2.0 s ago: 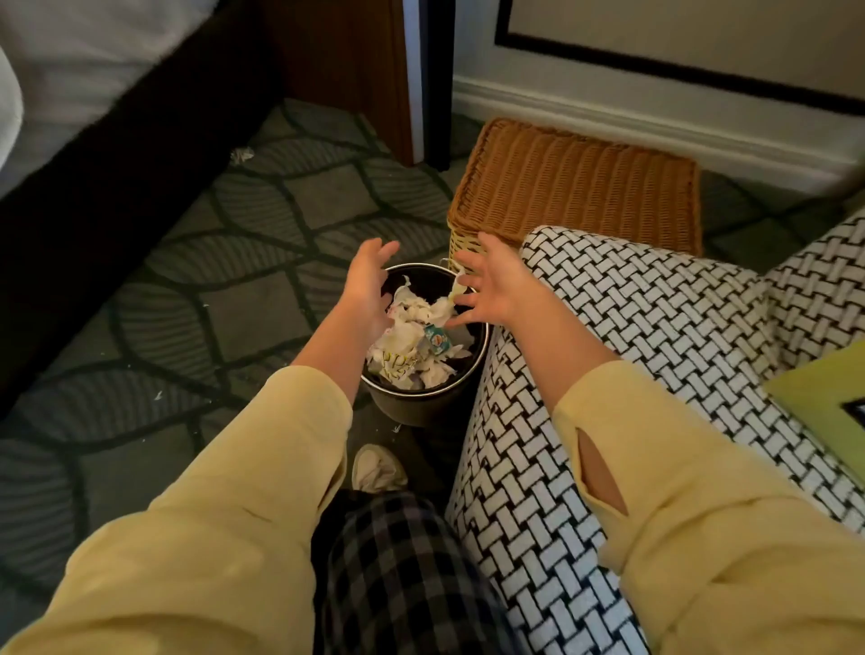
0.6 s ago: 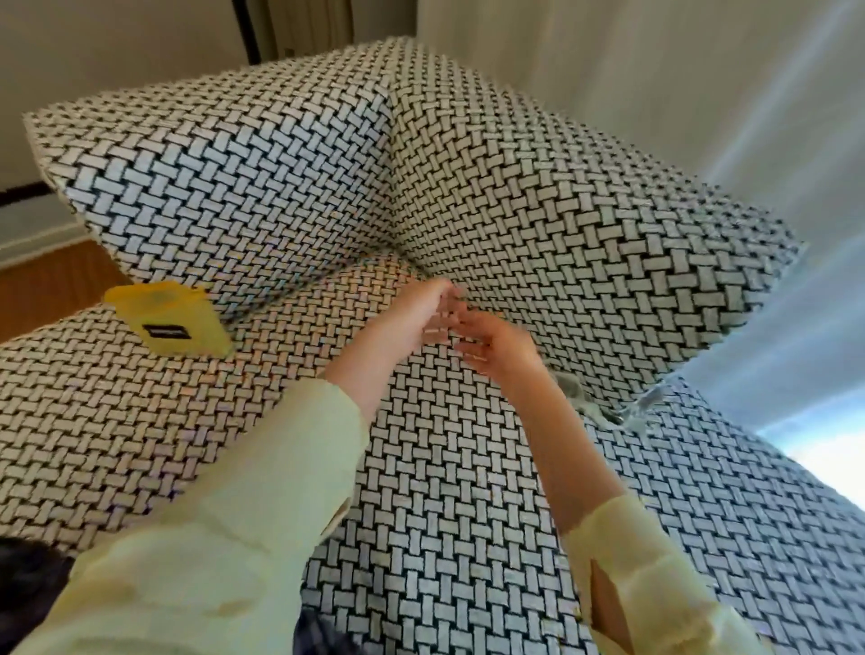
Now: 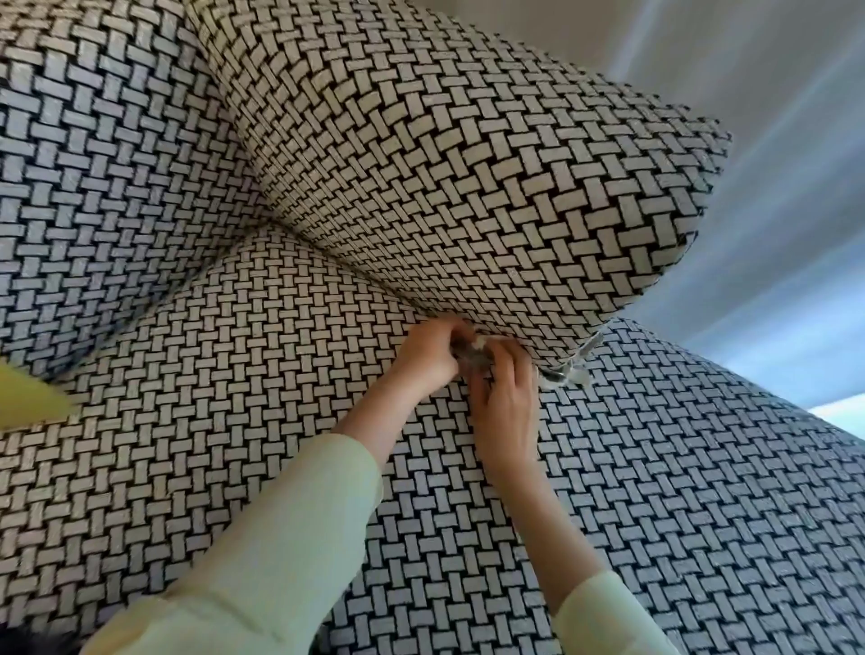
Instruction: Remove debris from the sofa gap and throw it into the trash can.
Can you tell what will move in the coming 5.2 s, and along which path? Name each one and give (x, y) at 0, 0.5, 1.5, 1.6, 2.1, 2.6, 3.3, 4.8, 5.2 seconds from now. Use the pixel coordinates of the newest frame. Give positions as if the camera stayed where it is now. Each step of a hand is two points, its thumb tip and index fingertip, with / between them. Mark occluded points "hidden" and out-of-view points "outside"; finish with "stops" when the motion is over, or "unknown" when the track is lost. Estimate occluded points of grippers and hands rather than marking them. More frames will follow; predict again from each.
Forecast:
crumpled white tissue scraps: (547, 378) (547, 378) (483, 349) (506, 358) (502, 355) (478, 340) (478, 335) (533, 338) (533, 338)
small silver coins: (468, 354) (468, 343) (470, 381) (475, 385) (466, 389) (468, 372) (408, 361) outside hidden
left hand: (468, 358)/(475, 338) (450, 331)/(463, 324) (469, 353)/(490, 354) (474, 357)/(495, 359) (475, 360)/(496, 366) (473, 353)/(482, 348) (411, 344)/(429, 341) outside outside
right hand: (475, 367)/(490, 347) (477, 366)/(491, 338) (491, 358)/(495, 348) (558, 362)/(552, 358) (552, 371)/(549, 367) (503, 348)/(500, 329) (491, 347)/(494, 339) outside outside

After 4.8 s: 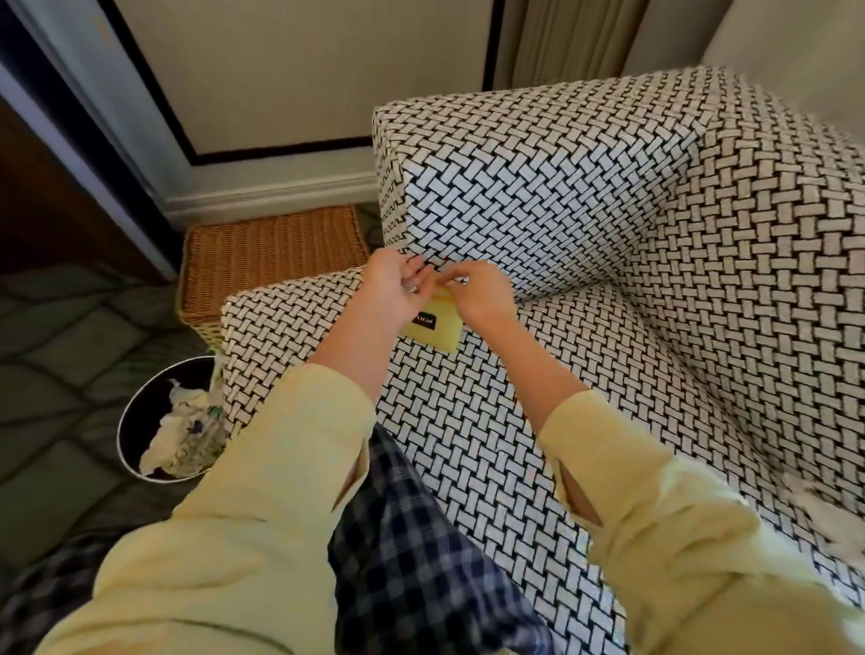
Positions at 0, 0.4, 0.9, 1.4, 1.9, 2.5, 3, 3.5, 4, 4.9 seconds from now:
crumpled white tissue scraps: (827, 516) (827, 516) (827, 516) (827, 516) (827, 516) (827, 516) (827, 516) (827, 516) (827, 516) (788, 551)
left hand: (409, 265)/(418, 257) (407, 266)/(423, 258) (428, 279)/(447, 271) (613, 307)/(640, 304) (648, 357)/(651, 351) (638, 348)/(648, 340) (693, 385)/(703, 379) (732, 401)/(772, 410) (769, 483)/(804, 502) outside
right hand: (453, 278)/(435, 279) (421, 311)/(429, 296) (435, 292)/(441, 274) (614, 318)/(609, 309) (654, 329)/(655, 311) (644, 330)/(638, 334) (690, 379)/(709, 398) (710, 437)/(758, 445) (793, 510)/(795, 495) outside

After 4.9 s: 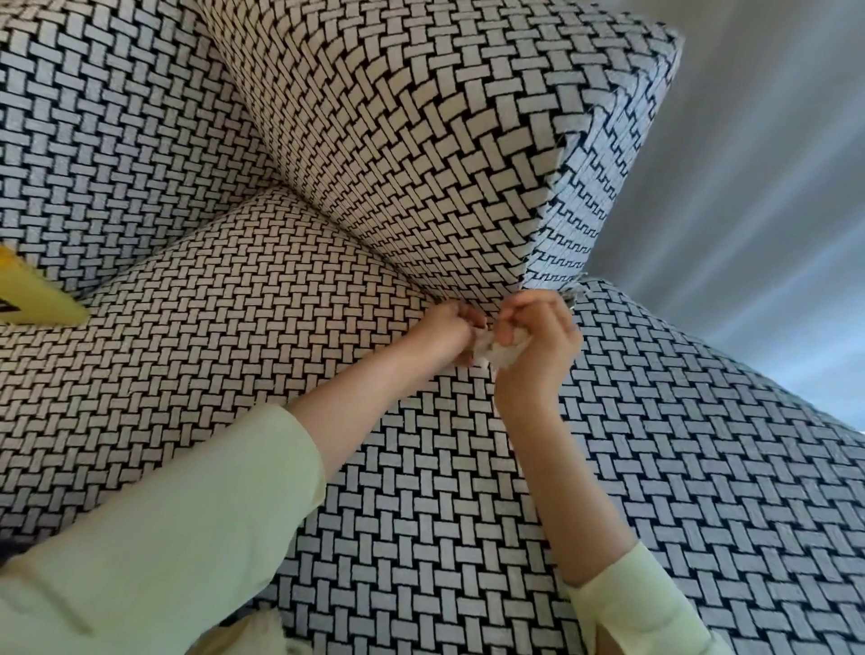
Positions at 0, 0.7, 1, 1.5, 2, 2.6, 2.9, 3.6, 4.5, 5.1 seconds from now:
crumpled white tissue scraps: (497, 351) (467, 340) (454, 336) (433, 328) (446, 336) (456, 337) (448, 335) (479, 350) (447, 343) (429, 342)
left hand: (473, 337)/(488, 327) (468, 299)/(483, 311) (478, 303)/(499, 311) (445, 307)/(453, 321) (456, 320)/(453, 333) (472, 322)/(470, 336) (460, 322)/(463, 335) (512, 303)/(486, 341) (457, 307)/(447, 312) (433, 278)/(425, 308)
right hand: (506, 315)/(506, 306) (483, 305)/(474, 292) (497, 303)/(484, 289) (511, 279)/(485, 285) (523, 317)/(579, 266) (529, 309)/(563, 284) (507, 341)/(552, 299) (507, 319)/(510, 324) (502, 421)/(485, 353) (494, 420)/(475, 369)

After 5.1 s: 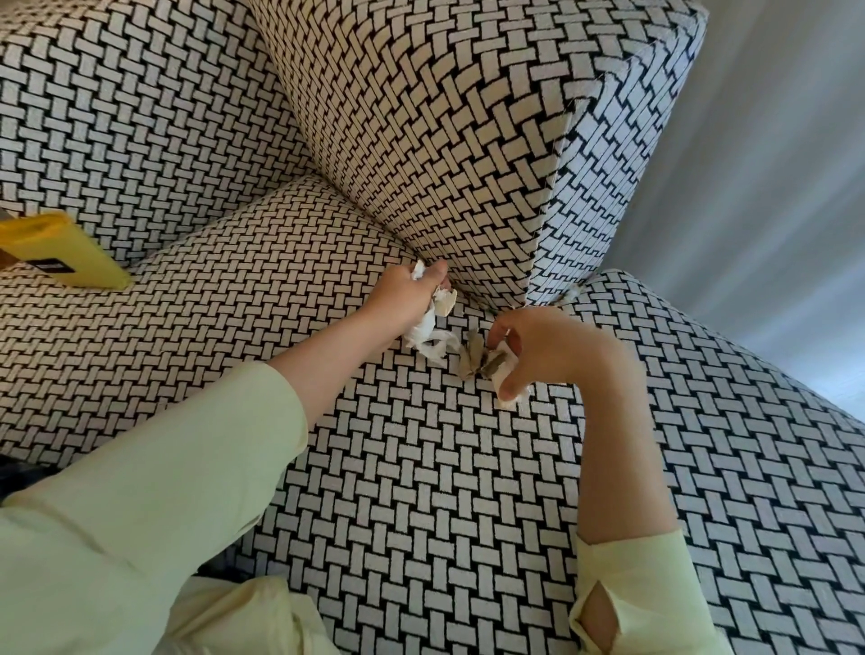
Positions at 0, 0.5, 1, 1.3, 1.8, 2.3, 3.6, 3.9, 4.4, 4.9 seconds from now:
crumpled white tissue scraps: (446, 331) (424, 326) (421, 333) (412, 318) (291, 256) (87, 204) outside outside outside outside
left hand: (449, 258)/(440, 289) (421, 296)/(417, 276) (439, 294)/(433, 290) (422, 273)/(417, 278) (290, 219)/(291, 220) (94, 191)/(81, 163) outside outside outside outside
right hand: (500, 399)/(485, 350) (445, 363)/(452, 349) (423, 332)/(429, 307) (408, 318)/(409, 299) (295, 250)/(282, 228) (109, 178)/(53, 159) outside outside outside outside

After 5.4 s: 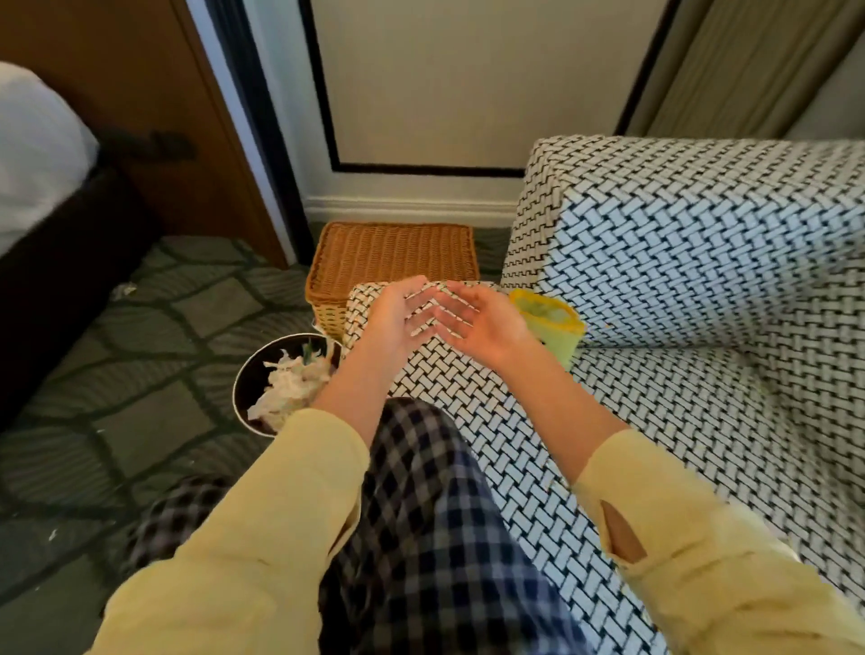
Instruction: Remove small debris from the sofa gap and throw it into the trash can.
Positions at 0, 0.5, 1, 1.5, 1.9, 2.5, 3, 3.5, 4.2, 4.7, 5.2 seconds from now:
left hand: (426, 286)/(431, 280) (700, 370)/(715, 355) outside outside outside outside outside outside outside outside outside
right hand: (460, 293)/(445, 289) (719, 383)/(713, 372) outside outside outside outside outside outside outside outside outside

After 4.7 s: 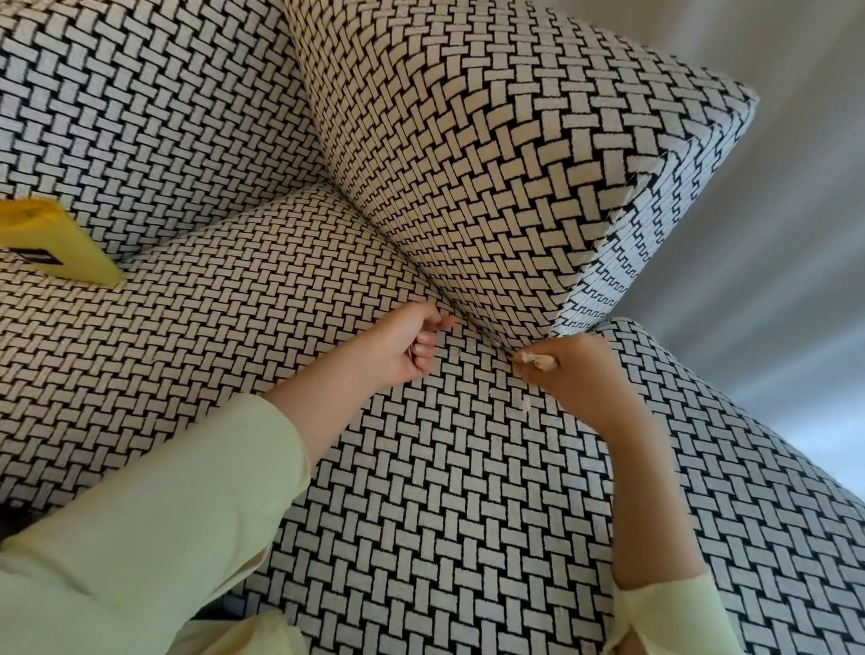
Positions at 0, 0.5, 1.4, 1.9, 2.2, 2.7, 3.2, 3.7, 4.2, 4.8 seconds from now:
small white paper scrap: (537, 361) (487, 346) (507, 387) (507, 387) (507, 387) (507, 387) (507, 387) (507, 387) (507, 387) (522, 383)
left hand: (440, 321)/(456, 325) (405, 304)/(427, 305) (342, 285)/(369, 278) (370, 288)/(397, 291) (430, 321)/(452, 329) (485, 334)/(490, 333) (503, 354)/(489, 367) (512, 369)/(516, 370) (495, 423)/(515, 360) (499, 383)/(517, 359)
right hand: (520, 366)/(515, 360) (475, 334)/(463, 310) (388, 305)/(450, 300) (414, 346)/(487, 330) (461, 349)/(495, 363) (565, 336)/(560, 351) (542, 363)/(562, 384) (526, 350)/(539, 362) (570, 409)/(555, 360) (530, 415)/(534, 371)

